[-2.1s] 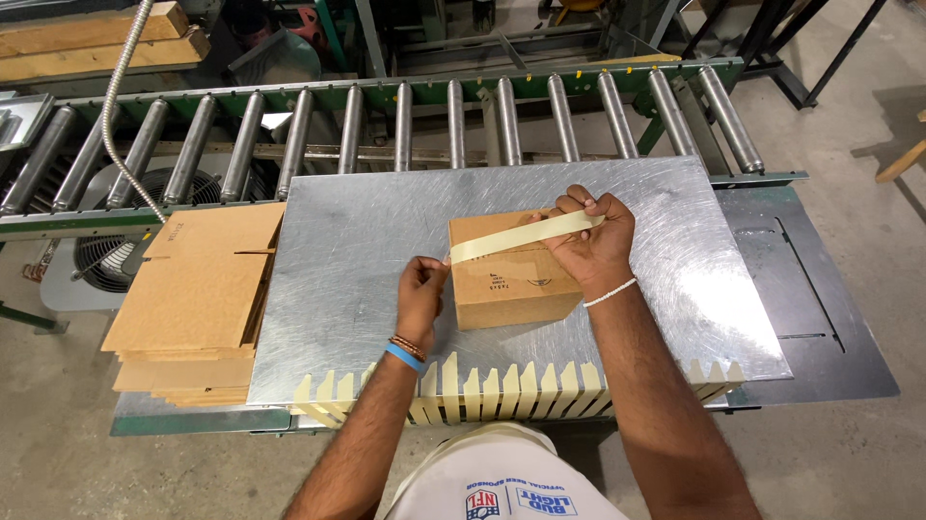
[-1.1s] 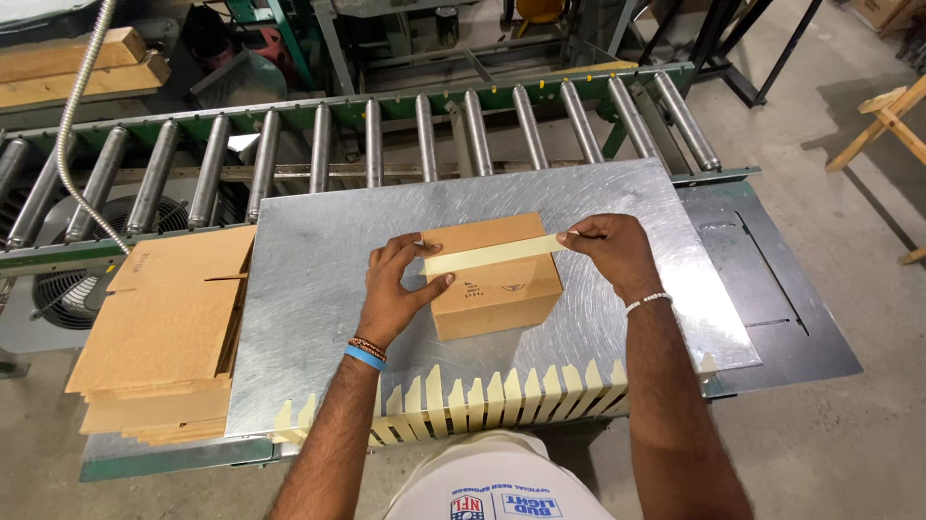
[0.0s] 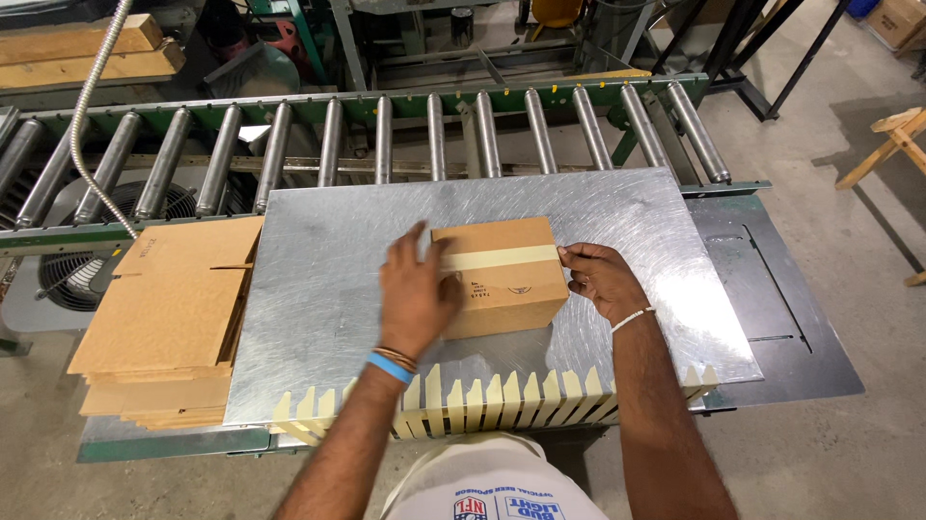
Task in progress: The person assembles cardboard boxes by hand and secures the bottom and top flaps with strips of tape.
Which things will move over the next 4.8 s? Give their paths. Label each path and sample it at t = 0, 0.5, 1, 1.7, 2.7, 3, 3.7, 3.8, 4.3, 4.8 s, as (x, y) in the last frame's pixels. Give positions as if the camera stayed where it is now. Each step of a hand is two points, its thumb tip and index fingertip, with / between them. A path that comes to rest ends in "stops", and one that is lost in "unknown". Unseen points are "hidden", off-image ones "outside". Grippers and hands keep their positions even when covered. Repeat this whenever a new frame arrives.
small cardboard box with handwriting: (499, 276) (499, 276) (499, 276) (494, 275) (511, 277) (616, 211) (662, 177) (666, 184) stops
small cardboard box with round printed stamp: (169, 298) (169, 298) (169, 298) (169, 298) (169, 298) (169, 298) (169, 298) (169, 298) (169, 298) (192, 292)
strip of cream masking tape: (499, 259) (491, 257) (494, 260) (490, 256) (520, 261) (635, 188) (694, 161) stops
left hand: (453, 282)/(448, 241) (561, 299)/(536, 251) (475, 294)/(447, 254) (469, 294)/(419, 250) (488, 271)/(475, 225) (497, 251)/(476, 227) (397, 324)/(383, 305) (367, 330)/(356, 311) (128, 374)/(82, 381) (122, 355)/(97, 360)
right hand: (555, 252)/(556, 254) (553, 254)/(555, 254) (553, 253)/(553, 258) (547, 265)/(542, 272) (540, 345)/(554, 257) (612, 259)/(667, 205) (633, 212)/(729, 172) (603, 227)/(689, 187) (313, 353)/(352, 290) (261, 369)/(284, 330)

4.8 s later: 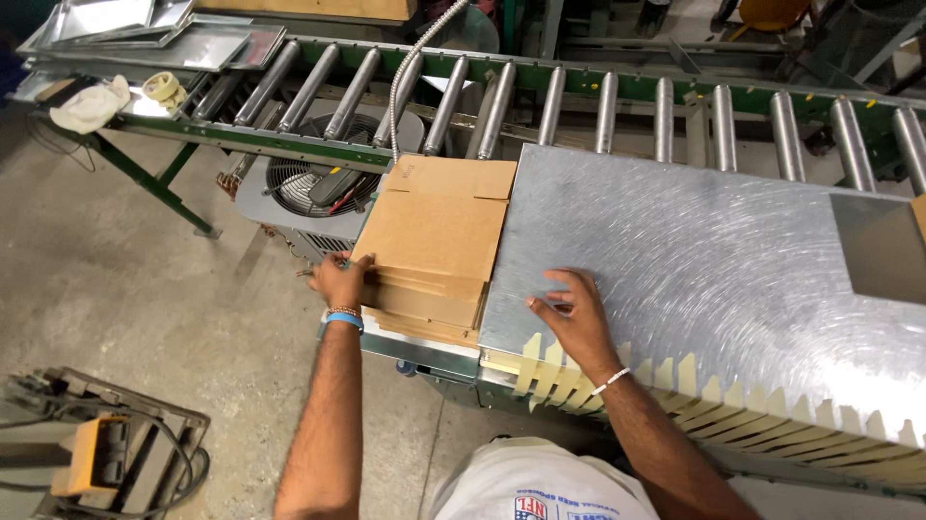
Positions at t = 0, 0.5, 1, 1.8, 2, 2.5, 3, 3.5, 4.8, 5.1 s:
small cardboard box with round printed stamp: (437, 218) (421, 211) (565, 307) (796, 290) (790, 266) (789, 276) (787, 271) (782, 271) (765, 258) (766, 259)
left hand: (371, 257)/(349, 256) (342, 233)/(323, 231) (436, 244)/(437, 238) (847, 284)/(772, 215) (844, 263)/(755, 198) (814, 224)/(811, 208) (837, 326)/(856, 243) (808, 324)/(839, 240) (824, 316)/(852, 233) (830, 319)/(857, 235)
right hand: (527, 303)/(547, 274) (596, 286)/(612, 262) (701, 324)/(812, 239) (875, 365)/(911, 284) outside (915, 274)/outside (893, 273)/(919, 219) outside outside outside

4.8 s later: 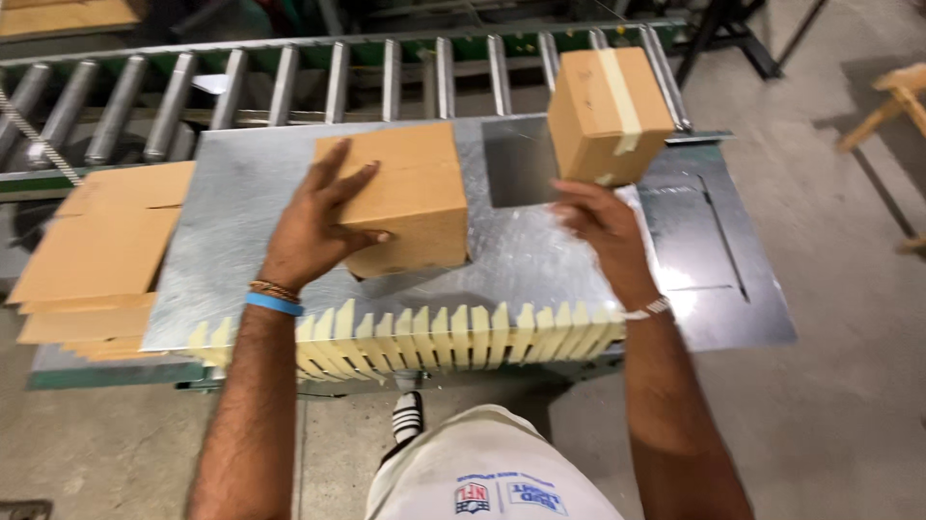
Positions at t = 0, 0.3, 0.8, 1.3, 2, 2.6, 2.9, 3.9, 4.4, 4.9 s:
right hand: (561, 213)/(560, 181) (683, 310)/(678, 307) (591, 367)/(604, 344) (606, 352)/(608, 357) (624, 322)/(622, 292) (628, 315)/(617, 300) (631, 315)/(621, 296) (621, 308)/(620, 299) stops

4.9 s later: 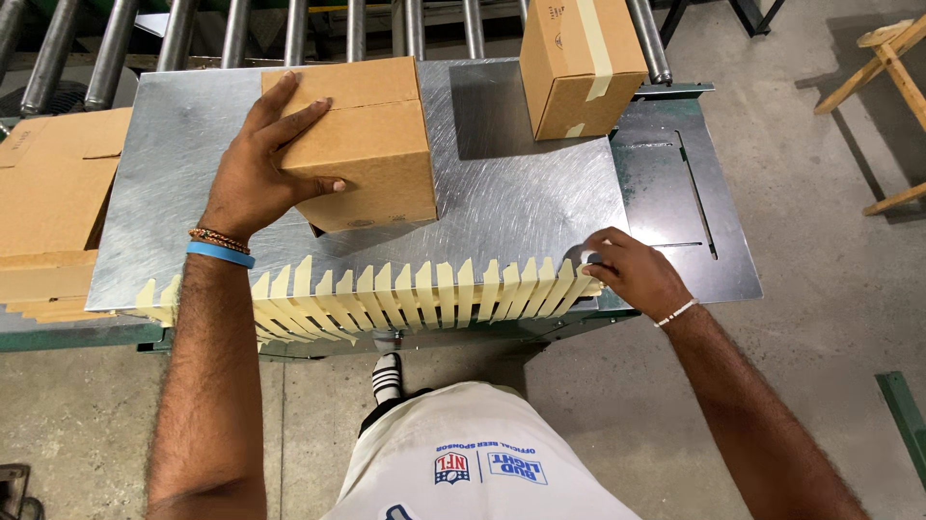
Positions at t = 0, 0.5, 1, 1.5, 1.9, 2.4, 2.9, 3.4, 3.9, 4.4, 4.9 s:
strip of cream masking tape: (574, 290) (577, 302) (578, 355) (534, 402) (353, 188) (384, 120) (378, 123) (354, 128) (227, 64) (315, 90) (333, 95)
left hand: (341, 190)/(327, 105) (340, 188)/(324, 105) (335, 188)/(320, 105) (338, 192)/(323, 101) (352, 193)/(327, 106) (335, 151)/(320, 111) (372, 201)/(400, 204) (362, 200)/(364, 202) (125, 66)/(122, 68) (248, 111)/(251, 117) (270, 112)/(271, 120)
right hand: (585, 268)/(585, 256) (617, 295)/(604, 293) (622, 397)/(619, 401) (567, 366)/(569, 376) (357, 61)/(365, 78) (369, 59)/(385, 47) (360, 60)/(379, 45) (365, 63)/(379, 45) (360, 57)/(372, 53) (395, 46)/(413, 52) (414, 58)/(438, 72)

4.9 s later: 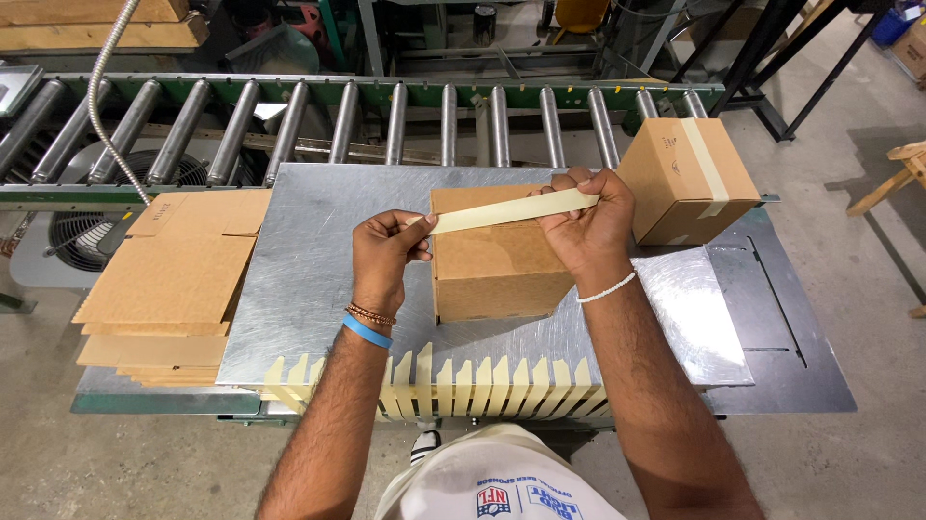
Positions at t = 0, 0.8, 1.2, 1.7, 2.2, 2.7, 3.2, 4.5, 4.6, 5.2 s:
left hand: (434, 218)/(430, 223) (431, 213)/(431, 230) (420, 219)/(422, 231) (410, 217)/(412, 229) (421, 223)/(411, 239) (469, 247)/(469, 207) (476, 248)/(473, 209) (554, 265)/(533, 210) (505, 256)/(473, 209) (489, 263)/(454, 211)
right hand: (583, 188)/(597, 197) (587, 188)/(598, 198) (584, 191)/(596, 199) (582, 191)/(599, 200) (582, 188)/(597, 197) (578, 191)/(597, 191) (595, 210)/(607, 220) (568, 231)/(577, 240) (567, 228)/(576, 241) (556, 245)/(541, 252)

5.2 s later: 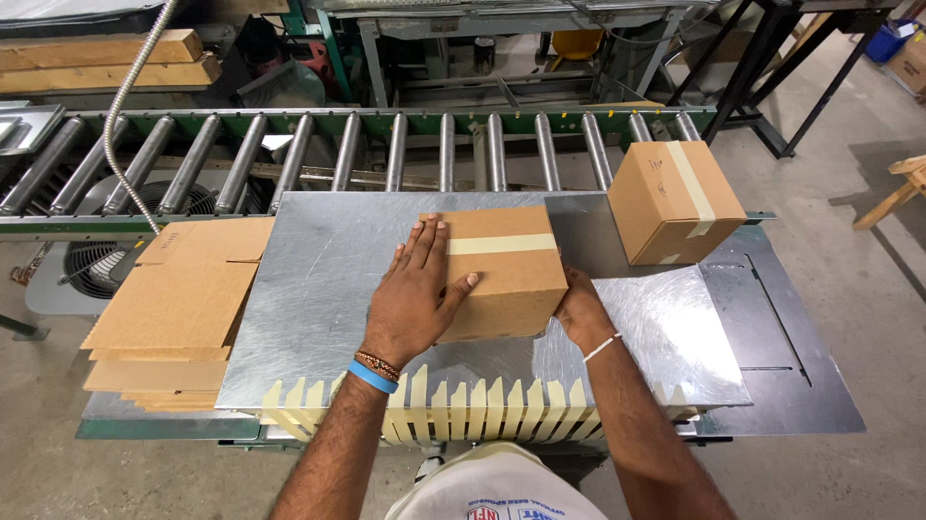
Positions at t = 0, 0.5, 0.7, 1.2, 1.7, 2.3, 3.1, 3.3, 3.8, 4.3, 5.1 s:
small cardboard box with round printed stamp: (493, 272) (491, 274) (486, 281) (491, 253) (487, 300) (483, 289) stops
strip of cream masking tape: (492, 244) (488, 253) (482, 286) (426, 322) hidden hidden hidden hidden hidden hidden hidden
left hand: (477, 276)/(444, 227) (489, 278)/(430, 242) (405, 272)/(401, 234) (400, 330)/(431, 300) (410, 300)/(409, 292) (440, 313)/(427, 256) (457, 292)/(446, 258) (481, 317)/(457, 276) (476, 316)/(458, 276) (472, 314)/(455, 273) (468, 303)/(452, 264)
right hand: (549, 260)/(535, 267) (572, 237)/(552, 239) (606, 261)/(564, 255) (618, 307)/(576, 291) (540, 351)/(559, 301) (539, 321)/(520, 254) (522, 291)/(532, 262) (516, 291)/(534, 263) (684, 331)/(687, 320) (684, 391)/(679, 377) (672, 375)/(670, 375)

